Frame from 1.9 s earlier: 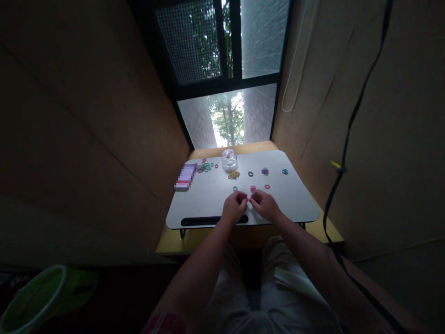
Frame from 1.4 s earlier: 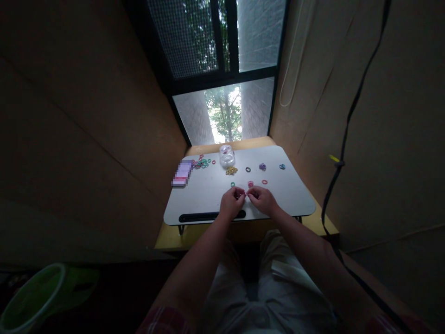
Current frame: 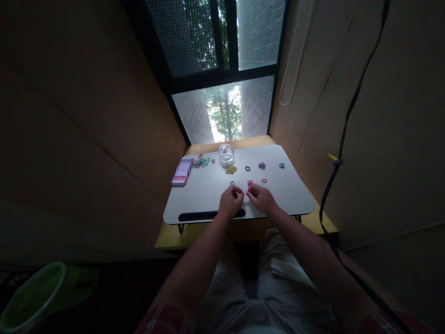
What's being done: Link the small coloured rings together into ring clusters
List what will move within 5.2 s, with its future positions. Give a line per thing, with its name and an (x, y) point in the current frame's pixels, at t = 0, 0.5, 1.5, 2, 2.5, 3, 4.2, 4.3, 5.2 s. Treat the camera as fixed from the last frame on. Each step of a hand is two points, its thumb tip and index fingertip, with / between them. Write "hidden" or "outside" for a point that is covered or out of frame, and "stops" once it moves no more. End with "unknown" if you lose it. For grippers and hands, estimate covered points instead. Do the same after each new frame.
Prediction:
right hand: (248, 193)/(250, 196) (247, 196)/(244, 188) (248, 195)/(248, 196) (247, 194)/(246, 192) (247, 195)/(247, 194) stops

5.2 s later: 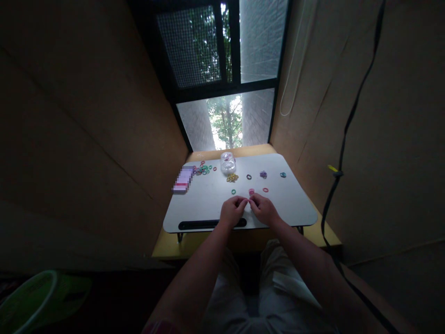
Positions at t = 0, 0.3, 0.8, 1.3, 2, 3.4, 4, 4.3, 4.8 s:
right hand: (251, 201)/(251, 204) (250, 202)/(251, 205) (250, 202)/(250, 205) (250, 202)/(250, 205) (250, 202)/(251, 205) (259, 198)/(259, 187) (253, 201)/(247, 196) (250, 204)/(247, 206) (250, 203)/(249, 205)

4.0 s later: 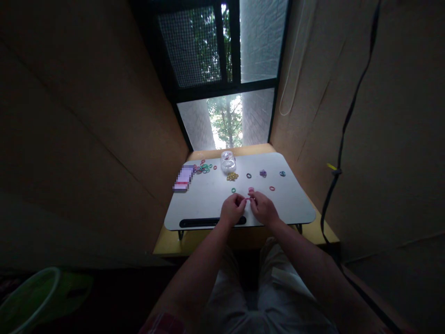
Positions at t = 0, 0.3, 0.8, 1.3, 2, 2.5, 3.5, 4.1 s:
right hand: (252, 199)/(247, 194) (249, 202)/(247, 204) (249, 201)/(248, 203) stops

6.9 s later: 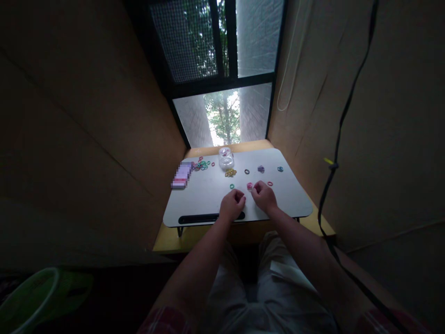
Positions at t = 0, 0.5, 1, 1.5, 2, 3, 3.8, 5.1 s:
left hand: (244, 198)/(243, 197) (234, 199)/(234, 197) (218, 185)/(213, 177) (218, 175)/(212, 169) (213, 176)/(212, 173) (242, 193)/(240, 190) (243, 201)/(243, 197) (241, 198)/(240, 197)
right hand: (254, 189)/(254, 192) (251, 195)/(253, 201) (246, 200)/(249, 204) (245, 200)/(248, 203) (245, 199)/(247, 201) (244, 197)/(247, 200) (246, 198)/(247, 200) (247, 200)/(247, 200)

